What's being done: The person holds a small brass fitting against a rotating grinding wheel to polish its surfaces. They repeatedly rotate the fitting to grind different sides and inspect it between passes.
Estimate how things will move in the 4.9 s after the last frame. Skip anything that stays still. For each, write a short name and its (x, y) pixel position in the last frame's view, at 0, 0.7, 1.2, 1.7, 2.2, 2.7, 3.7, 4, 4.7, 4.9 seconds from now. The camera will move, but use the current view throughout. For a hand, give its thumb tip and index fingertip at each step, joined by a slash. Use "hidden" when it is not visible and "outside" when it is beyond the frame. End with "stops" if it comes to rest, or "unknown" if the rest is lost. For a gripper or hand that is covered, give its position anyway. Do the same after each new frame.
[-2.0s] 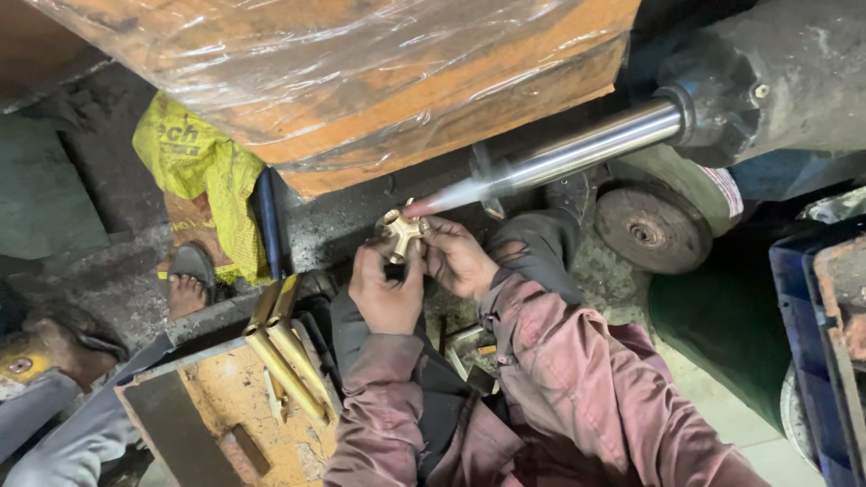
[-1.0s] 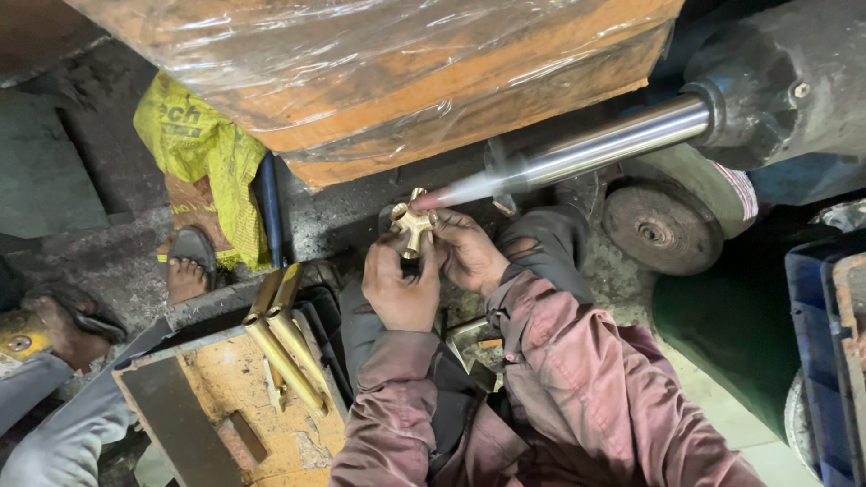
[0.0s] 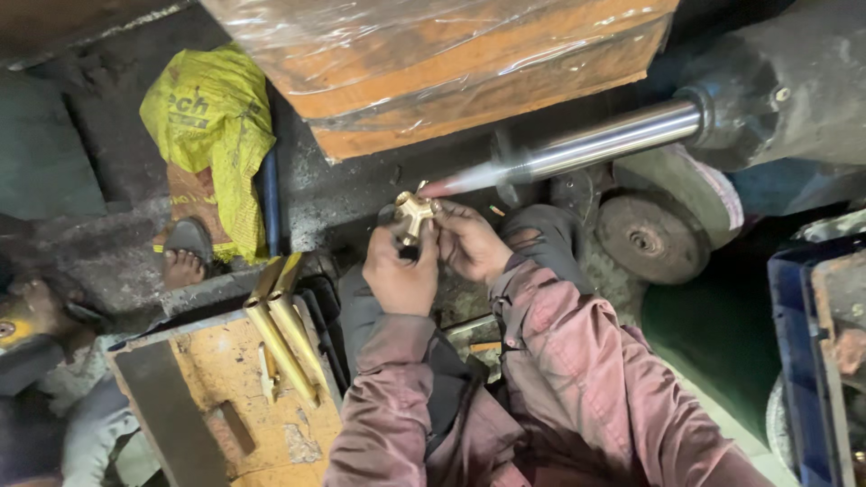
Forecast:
brass multi-port fitting: (415, 214) (462, 367) (468, 393) (462, 405) (465, 407) (460, 404) (466, 386) (466, 383) (467, 375) (466, 373)
left hand: (429, 224)/(408, 226) (442, 380)/(433, 363) (449, 412)/(443, 389) (443, 421)/(436, 395) (446, 420)/(438, 399) (442, 418)/(434, 395) (455, 415)/(431, 373) (457, 408)/(434, 371) (450, 390)/(446, 377) (449, 383)/(445, 368)
right hand: (437, 207)/(420, 198) (495, 388)/(495, 358) (500, 418)/(504, 388) (553, 478)/(550, 434) outside outside (489, 392)/(479, 363) (489, 383)/(476, 359) (485, 376)/(469, 354) (482, 376)/(466, 351)

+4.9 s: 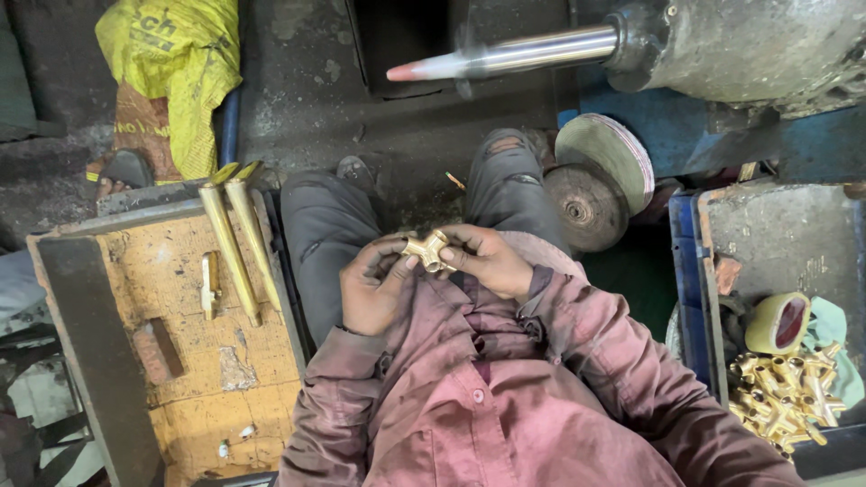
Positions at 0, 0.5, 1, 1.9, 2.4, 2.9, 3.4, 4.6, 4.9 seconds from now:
brass multi-port fitting: (429, 252) (415, 208) (403, 153) (405, 96) stops
left hand: (412, 259)/(408, 245) (406, 226)/(395, 200) (404, 173)/(387, 142) (418, 107)/(406, 70) stops
right hand: (445, 254)/(428, 236) (433, 202)/(412, 194) (422, 151)/(402, 148) (413, 109)/(394, 104) (414, 106)/(395, 101) (415, 106)/(398, 100) (416, 101)/(399, 96) stops

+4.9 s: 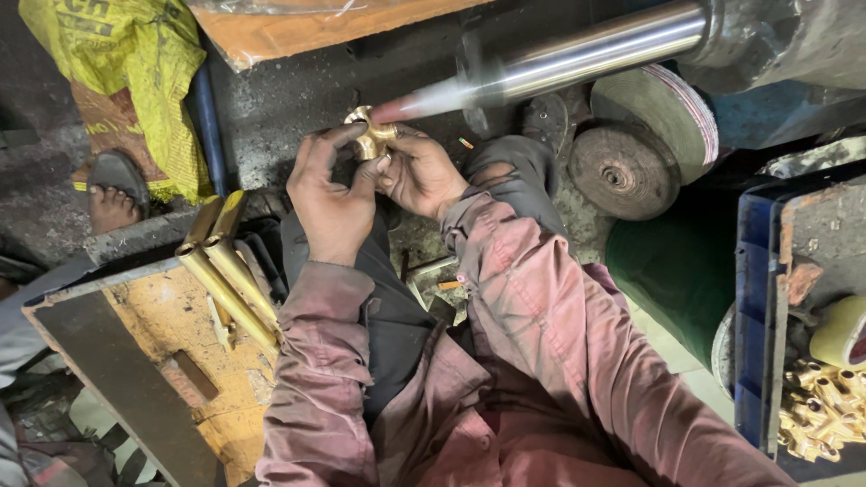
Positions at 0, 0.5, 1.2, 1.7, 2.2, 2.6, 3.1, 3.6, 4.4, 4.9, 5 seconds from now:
brass multi-port fitting: (371, 134) (371, 132) (371, 130) (369, 259) (384, 336) (385, 354) (381, 347) (389, 355) (370, 299) (362, 263) (362, 257)
left hand: (382, 159)/(358, 128) (383, 158)/(359, 126) (378, 156)/(356, 124) (356, 297)/(338, 268) (360, 372)/(351, 351) (358, 393)/(350, 378) (356, 365)/(342, 337) (368, 353)/(356, 316) (355, 320)/(356, 296) (340, 284)/(342, 264) (343, 277)/(341, 256)
right hand: (391, 133)/(373, 126) (391, 131)/(371, 126) (389, 130)/(368, 126) (402, 248)/(363, 232) (417, 323)/(381, 300) (415, 337)/(383, 312) (417, 322)/(388, 310) (420, 366)/(372, 291) (389, 325)/(385, 259) (393, 265)/(385, 250) (395, 257)/(384, 245)

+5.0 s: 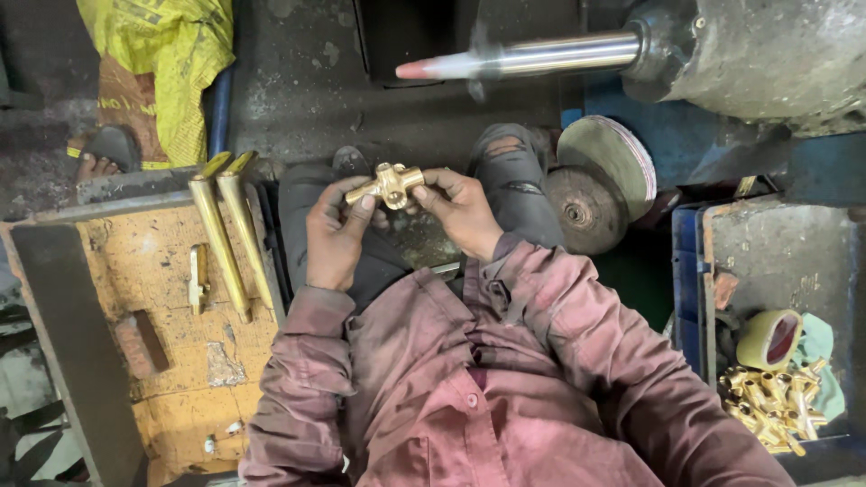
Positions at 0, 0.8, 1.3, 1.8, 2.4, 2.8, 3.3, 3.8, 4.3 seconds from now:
brass multi-port fitting: (388, 185) (387, 103) (389, 88) (393, 89) (392, 82) stops
left hand: (372, 197)/(371, 181) (374, 102)/(377, 97) (374, 86)/(376, 80) (379, 84)/(378, 78) (379, 79)/(378, 73) (378, 78)/(375, 70) stops
right hand: (417, 190)/(407, 180) (416, 114)/(409, 101) (423, 97)/(413, 85) (425, 98)/(414, 88) (427, 93)/(415, 84) stops

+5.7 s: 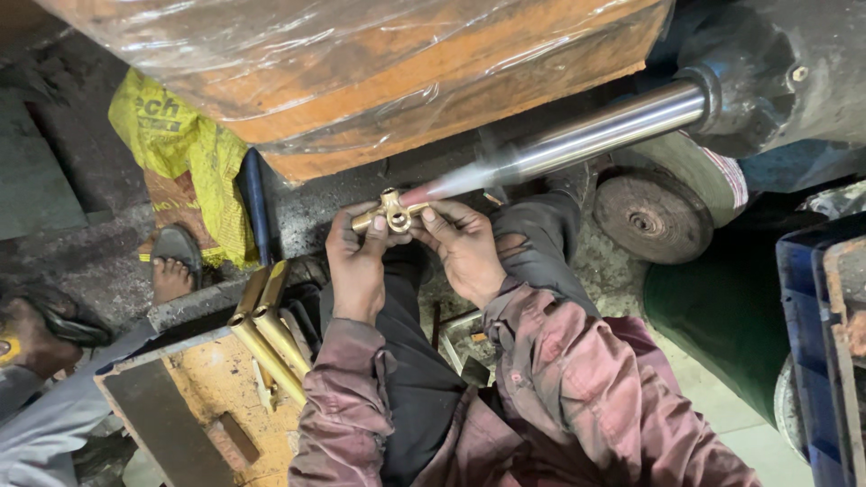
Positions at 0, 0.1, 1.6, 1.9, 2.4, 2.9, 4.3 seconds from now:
brass multi-port fitting: (394, 212) (394, 211) (414, 318) (414, 320) (415, 317) (416, 316) (408, 317)
left hand: (381, 216)/(378, 205) (380, 216)/(377, 205) (399, 323)/(399, 305) (399, 329)/(397, 309) (399, 328)/(399, 307) (404, 327)/(403, 308) (415, 335)/(393, 296)
right hand: (429, 215)/(416, 206) (430, 214)/(416, 206) (444, 335)/(445, 322) (442, 331)/(441, 321) (441, 324)/(438, 313) (441, 319)/(435, 307) (430, 347)/(418, 307)

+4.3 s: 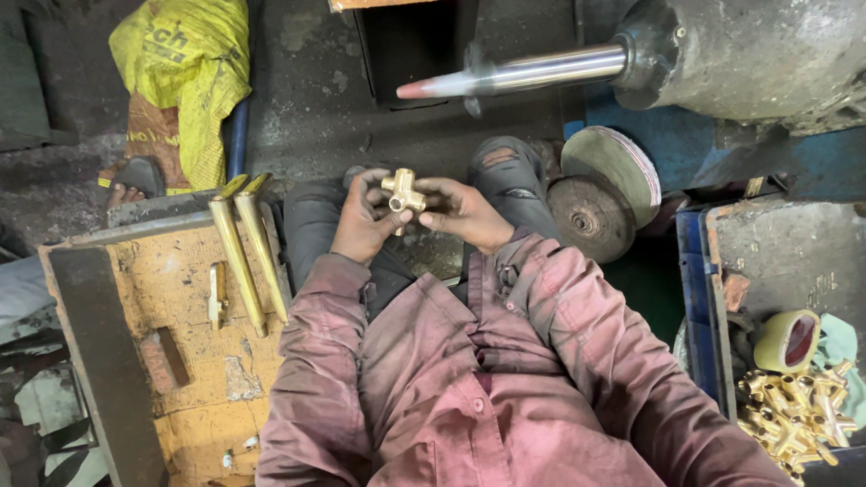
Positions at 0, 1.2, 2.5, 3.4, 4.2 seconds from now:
brass multi-port fitting: (403, 193) (404, 196) (402, 186) (403, 180) (407, 112)
left hand: (408, 213)/(389, 176) (409, 219)/(384, 186) (406, 197)/(382, 165) (423, 202)/(393, 165) (421, 131)/(401, 92)
right hand: (424, 217)/(414, 184) (427, 211)/(415, 185) (425, 182)/(407, 172) (415, 200)/(405, 180) (409, 136)/(402, 122)

